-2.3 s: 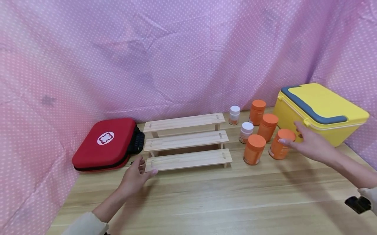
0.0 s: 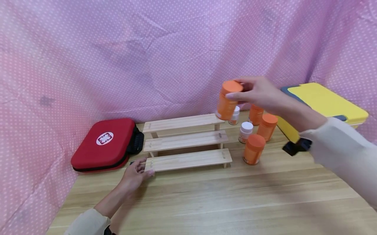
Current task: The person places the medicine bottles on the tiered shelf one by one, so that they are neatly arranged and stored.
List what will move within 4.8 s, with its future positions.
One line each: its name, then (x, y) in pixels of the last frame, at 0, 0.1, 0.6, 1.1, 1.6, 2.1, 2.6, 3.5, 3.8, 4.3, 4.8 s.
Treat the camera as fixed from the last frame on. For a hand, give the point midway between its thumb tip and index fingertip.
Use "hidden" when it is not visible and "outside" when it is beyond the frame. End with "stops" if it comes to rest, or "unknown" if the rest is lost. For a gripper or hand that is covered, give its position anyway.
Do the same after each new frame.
orange medicine bottle: (228, 101) (217, 101) (178, 107) (172, 112) stops
orange medicine bottle: (254, 149) (254, 149) (254, 149) (254, 149) (254, 149) (254, 149) (254, 149) (252, 149) (253, 137) (232, 117) (205, 103)
right hand: (226, 91) (214, 91) (171, 100) (164, 106) (167, 102) (222, 106) (255, 135) (253, 142) (256, 130) (234, 106) (203, 93)

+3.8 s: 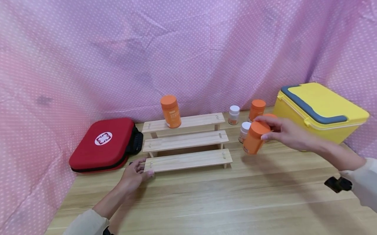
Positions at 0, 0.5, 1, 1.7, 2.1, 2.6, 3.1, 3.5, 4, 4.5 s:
orange medicine bottle: (256, 138) (234, 118) (205, 104) (199, 107) (203, 108) stops
orange medicine bottle: (270, 119) (270, 119) (270, 119) (270, 119) (270, 119) (270, 119) (270, 119) (272, 132) (272, 131) (276, 137)
right hand: (257, 130) (235, 106) (203, 92) (196, 98) (213, 93) (254, 109) (266, 117) (266, 118) (267, 119) (273, 125)

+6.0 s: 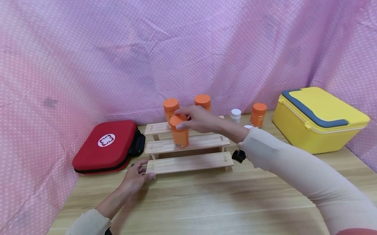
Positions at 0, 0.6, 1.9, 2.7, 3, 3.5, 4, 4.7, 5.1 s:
small white medicine bottle: (248, 136) (248, 136) (248, 136) (248, 136) (248, 135) (248, 135) (254, 132) (237, 129) (213, 130)
right hand: (173, 122) (168, 128) (214, 128) (251, 126) (246, 130) (245, 131) (253, 127) (236, 124) (210, 127)

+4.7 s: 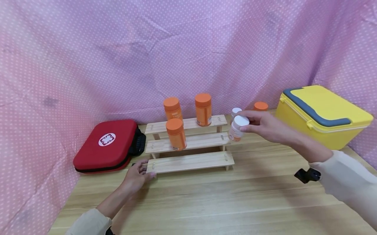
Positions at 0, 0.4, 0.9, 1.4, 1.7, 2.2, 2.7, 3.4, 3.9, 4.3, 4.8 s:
small white medicine bottle: (238, 129) (214, 130) (208, 133) stops
orange medicine bottle: (261, 107) (261, 107) (261, 107) (261, 107) (261, 107) (261, 107) (261, 107) (258, 114) (259, 123) (255, 141) (238, 148)
right hand: (236, 123) (211, 126) (204, 129) (204, 130) (215, 127) (252, 114) (260, 99) (260, 105) (260, 114) (258, 132) (240, 138)

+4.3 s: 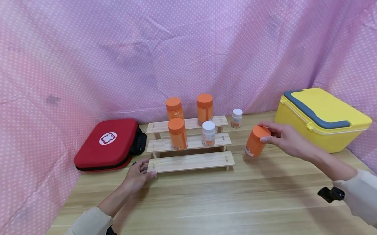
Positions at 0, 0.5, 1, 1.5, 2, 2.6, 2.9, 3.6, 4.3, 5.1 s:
orange medicine bottle: (257, 142) (240, 148) (198, 149) (181, 155) stops
right hand: (259, 133) (241, 139) (194, 142) (174, 150) (172, 152) (183, 149) (215, 144) (242, 109) (236, 112) (241, 117)

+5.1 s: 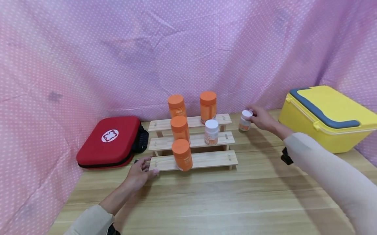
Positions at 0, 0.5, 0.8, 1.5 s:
small white medicine bottle: (246, 121) (258, 138) (259, 147) (222, 150)
right hand: (245, 115) (259, 133) (259, 142) (221, 145)

